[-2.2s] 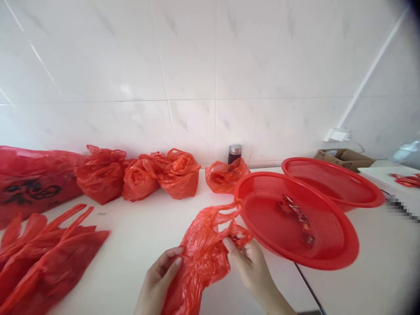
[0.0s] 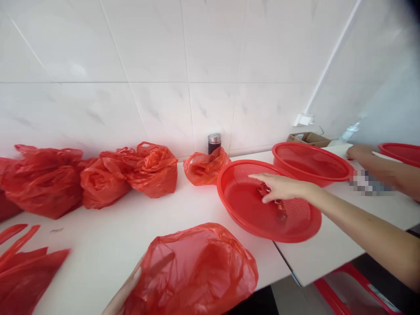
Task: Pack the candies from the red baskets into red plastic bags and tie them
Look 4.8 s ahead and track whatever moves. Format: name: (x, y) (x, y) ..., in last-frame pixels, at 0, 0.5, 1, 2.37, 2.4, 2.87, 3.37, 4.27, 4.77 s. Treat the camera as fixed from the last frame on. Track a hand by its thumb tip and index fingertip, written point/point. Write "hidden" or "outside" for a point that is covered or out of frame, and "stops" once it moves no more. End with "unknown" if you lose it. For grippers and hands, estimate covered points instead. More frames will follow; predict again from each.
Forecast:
red plastic bag: hidden hidden (209, 272) (217, 267) (217, 268) (199, 256) (205, 249) (170, 275) (160, 261)
handful of wrapped candies: (274, 201) (271, 200) (271, 209) (230, 231) (224, 243) (203, 251) (204, 243) (171, 259) hidden
right hand: (268, 208)/(251, 181) (271, 210)/(255, 187) (274, 210)/(258, 182) (220, 233)/(216, 213) (213, 248)/(209, 225) (194, 247)/(190, 221) unknown

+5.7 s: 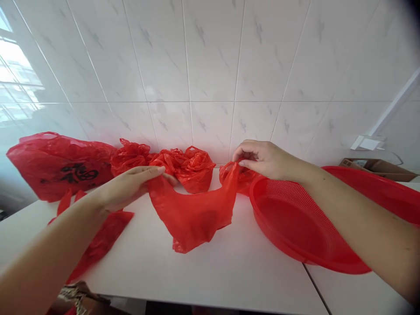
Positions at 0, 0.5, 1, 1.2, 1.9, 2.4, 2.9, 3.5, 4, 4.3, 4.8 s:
red plastic bag: (194, 214) (189, 242) (193, 234) (192, 233) (189, 242) (195, 232) (210, 231) (197, 242) (201, 234) (201, 229) (204, 232)
left hand: (168, 170)/(163, 185) (202, 195)/(197, 193) (171, 222)/(175, 210) (180, 200)/(182, 204) (194, 195)/(201, 214) (198, 210)/(204, 211) (199, 210)/(213, 194) (174, 229)/(181, 234) (182, 223)/(186, 223) (184, 217)/(188, 218) (187, 215)/(189, 218)
right hand: (243, 165)/(236, 166) (194, 178)/(184, 178) (223, 176)/(220, 174) (212, 179)/(205, 173) (201, 195)/(205, 202) (205, 187)/(199, 194) (217, 195)/(215, 202) (213, 209)/(211, 217) (217, 204)/(217, 208) (216, 202)/(217, 205) (221, 199)/(219, 205)

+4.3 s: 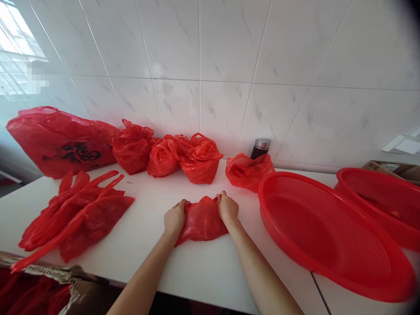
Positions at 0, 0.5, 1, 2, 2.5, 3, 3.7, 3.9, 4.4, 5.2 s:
left hand: (185, 207)/(189, 208) (188, 206)/(190, 209) (187, 207)/(192, 209) (192, 208)/(197, 210) (189, 207)/(196, 209) (187, 199)/(197, 202) (176, 222)/(177, 236) (170, 221)/(173, 234) (178, 209)/(181, 217) (198, 216)/(199, 211)
right hand: (220, 195)/(220, 197) (225, 193)/(223, 198) (215, 214)/(210, 207) (210, 213)/(214, 198) (210, 213)/(207, 203) (216, 202)/(218, 190) unknown

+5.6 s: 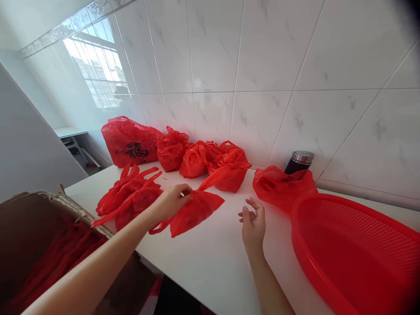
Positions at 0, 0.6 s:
right hand: (246, 207)/(250, 201) (240, 210)/(240, 207)

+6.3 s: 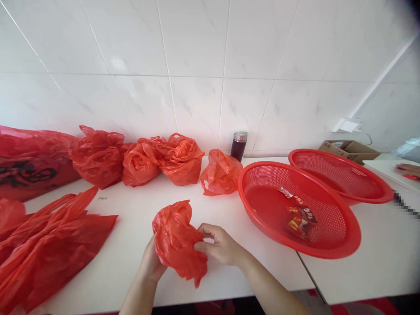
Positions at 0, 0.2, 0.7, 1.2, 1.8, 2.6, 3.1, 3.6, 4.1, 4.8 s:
red plastic bag: (178, 241) (186, 242) (194, 229) (190, 241) (202, 236) (212, 259) (227, 257) (223, 257) (225, 259) (211, 249)
handful of red and yellow candies: (297, 214) (297, 214) (297, 214) (297, 214) (297, 214) (297, 214) (300, 221) (305, 220) (279, 208) (217, 243)
left hand: (171, 228)/(172, 235) (153, 222)/(153, 219) (191, 234)/(178, 221) (163, 241)/(164, 240) (199, 241)/(192, 226) (183, 234)/(188, 227) (198, 239)/(199, 230) (190, 237)/(193, 231) (192, 238)/(194, 229) (184, 245)/(183, 237)
right hand: (197, 247)/(197, 242) (218, 217)/(220, 228) (208, 212)/(203, 229) (201, 233)/(207, 209) (197, 232)/(200, 209) (285, 211)/(270, 180) (304, 236)/(282, 199) (302, 226)/(297, 215) (271, 211)/(270, 199) (292, 221)/(285, 197)

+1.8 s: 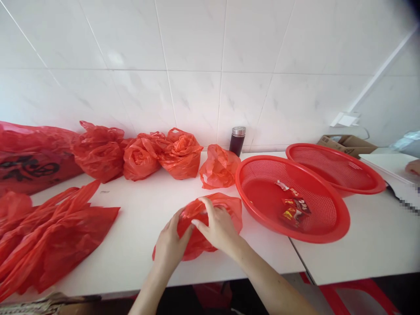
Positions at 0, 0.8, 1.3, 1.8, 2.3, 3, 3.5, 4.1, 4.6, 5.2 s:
red plastic bag: (200, 224) (210, 245) (224, 243) (220, 243) (222, 245) (208, 236) (208, 238) (208, 238) (208, 238) (182, 230)
handful of red and yellow candies: (292, 206) (292, 206) (294, 211) (299, 210) (272, 196) (215, 232) (215, 232) (215, 232) (215, 232) (185, 231)
few dark red wrapped candies: hidden hidden hidden hidden (308, 217) (308, 217) (308, 219) (263, 209) (279, 186) hidden
small red and gold candy: hidden (254, 205) (254, 205) (254, 205) (254, 205) (254, 205) (254, 205) (254, 207) (265, 176) hidden
left hand: (197, 228)/(190, 216) (182, 223)/(187, 216) (197, 227)/(198, 219) (189, 226)/(192, 220) (191, 226)/(193, 218) (183, 233)/(182, 226) (183, 234)/(185, 228) (185, 235)/(184, 226) (184, 234)/(182, 222) (138, 218)/(139, 215)
right hand: (195, 221)/(198, 200) (279, 201)/(266, 172) (297, 225)/(278, 192) (296, 216)/(292, 206) (265, 199)/(264, 188) (286, 211)/(281, 189) (302, 224)/(292, 214) (262, 220)/(250, 205) (264, 188)/(259, 182) (224, 224)/(228, 218)

